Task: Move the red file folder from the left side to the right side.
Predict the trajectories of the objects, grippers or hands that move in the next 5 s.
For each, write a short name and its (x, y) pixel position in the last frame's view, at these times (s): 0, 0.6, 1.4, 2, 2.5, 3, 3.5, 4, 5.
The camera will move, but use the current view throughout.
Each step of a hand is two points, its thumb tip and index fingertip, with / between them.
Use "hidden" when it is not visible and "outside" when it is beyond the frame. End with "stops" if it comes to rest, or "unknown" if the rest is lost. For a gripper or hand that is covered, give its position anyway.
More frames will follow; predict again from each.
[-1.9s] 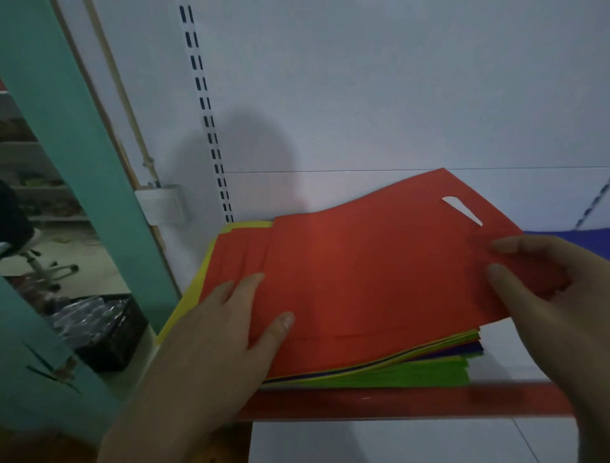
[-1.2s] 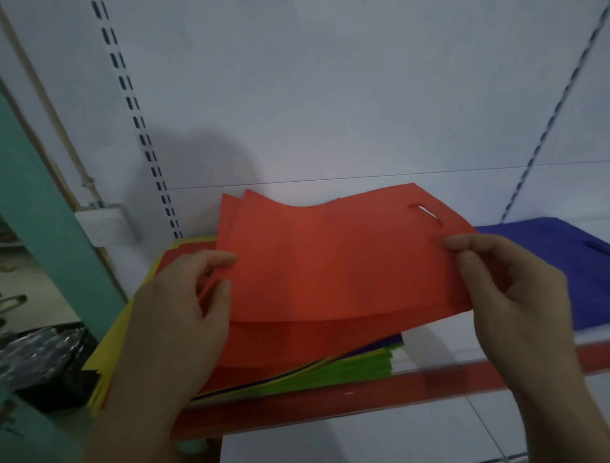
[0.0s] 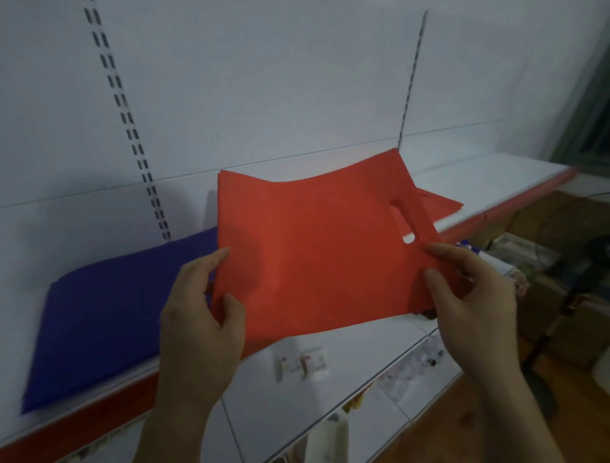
red folder bunch: (319, 253) (373, 224) (350, 237) (358, 207) stops
left hand: (230, 293)/(229, 248) (359, 218)/(345, 192) (386, 218)/(353, 203) (291, 264)/(242, 242) outside unknown
right hand: (428, 264)/(427, 243) (470, 199)/(470, 185) (438, 200)/(434, 191) (337, 225)/(320, 202) (40, 386)/(18, 313) outside outside outside outside

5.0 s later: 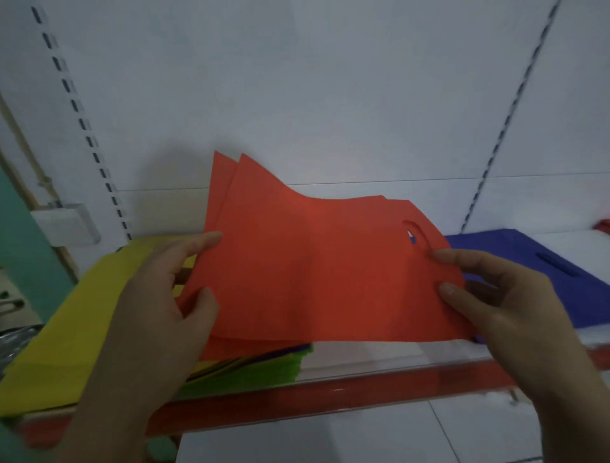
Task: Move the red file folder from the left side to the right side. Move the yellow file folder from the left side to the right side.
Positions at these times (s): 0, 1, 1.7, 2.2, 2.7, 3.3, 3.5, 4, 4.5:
red folder bunch: (319, 267) outside outside outside outside stops
left hand: (207, 292)/(230, 240) outside outside outside outside outside outside outside (163, 406)/(134, 334)
right hand: (442, 286)/(435, 255) outside outside outside outside outside outside (459, 393)/(379, 301) (303, 291)/(302, 256)

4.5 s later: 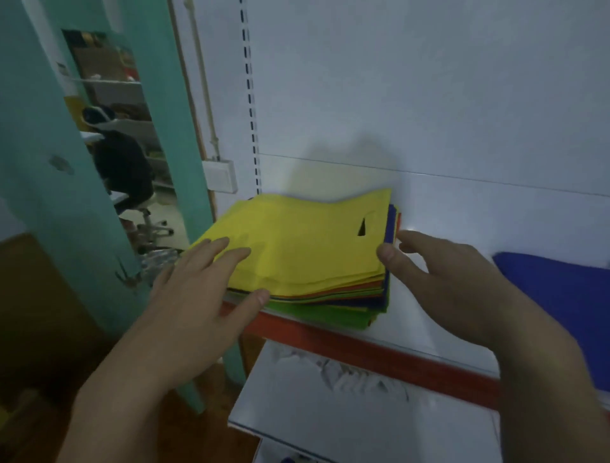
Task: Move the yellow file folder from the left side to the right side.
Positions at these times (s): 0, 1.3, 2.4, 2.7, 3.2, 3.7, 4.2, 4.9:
yellow folder bunch: (295, 243) (333, 235) outside hidden hidden hidden hidden hidden
left hand: (268, 290)/(256, 248) (273, 260)/(276, 219) outside unknown
right hand: (385, 247)/(391, 230) (400, 259)/(408, 240) unknown

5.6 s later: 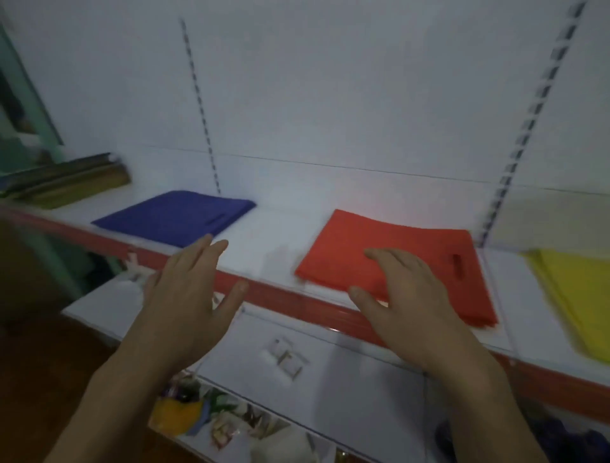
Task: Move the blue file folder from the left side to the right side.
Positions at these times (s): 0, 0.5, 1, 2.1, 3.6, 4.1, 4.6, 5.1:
blue folder: hidden (3, 175) (3, 175) (4, 165) (31, 153) (130, 198) (309, 280) (529, 324)
yellow folder: hidden hidden outside outside outside (77, 219) (236, 289) outside
left hand: (252, 278)/(229, 237) outside outside outside/(26, 183) (12, 151)/outside (116, 198)/(110, 165) (280, 245)/(294, 223) (449, 287)/(474, 254)
right hand: (352, 282)/(363, 246) (51, 289)/(74, 255) (30, 209)/(47, 189) (16, 152)/(47, 160) (71, 171)/(72, 155) (162, 236)/(156, 209) (344, 398)/(360, 371) outside

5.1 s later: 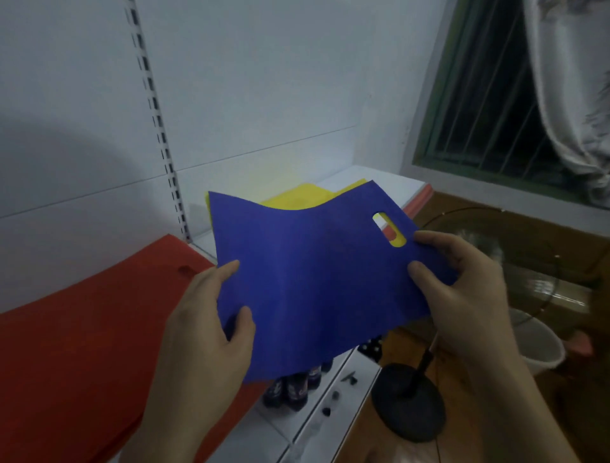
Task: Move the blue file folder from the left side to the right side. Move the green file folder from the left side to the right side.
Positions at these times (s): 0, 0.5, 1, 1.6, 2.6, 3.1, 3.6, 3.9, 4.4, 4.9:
blue folder: (315, 282) (301, 245) (285, 235) (287, 228) outside hidden hidden outside outside outside
yellow folder: (355, 185) (363, 183) (341, 244) (343, 237) stops
left hand: (243, 305)/(239, 256) (288, 238)/(279, 200) (296, 227)/(282, 203) (278, 223)/(271, 218) unknown
right hand: (414, 260)/(416, 233) (379, 196)/(375, 182) (362, 188)/(360, 183) (358, 174)/(355, 171) (112, 364)/(90, 359) unknown

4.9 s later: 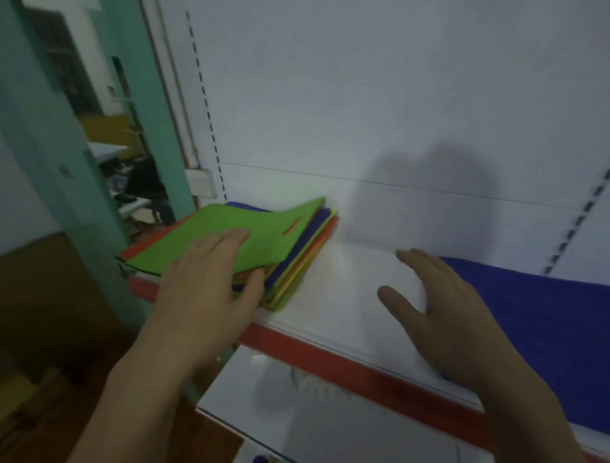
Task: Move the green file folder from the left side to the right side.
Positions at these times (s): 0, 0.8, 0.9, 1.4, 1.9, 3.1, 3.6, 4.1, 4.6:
green folder: (234, 232) (273, 239) (269, 241) (284, 236) (279, 237) outside hidden outside outside
red folder: (148, 242) (148, 242) (148, 242) (243, 266) (207, 267) outside hidden hidden outside
left hand: (265, 270)/(252, 228) (179, 246)/(205, 228) (177, 244)/(198, 228) (210, 253)/(212, 224) (195, 229)/(200, 214) (534, 362)/(522, 339) outside outside outside
right hand: (383, 287)/(396, 243) (294, 240)/(288, 227) (291, 243)/(285, 232) (285, 250)/(280, 239) (294, 249)/(287, 237) outside unknown

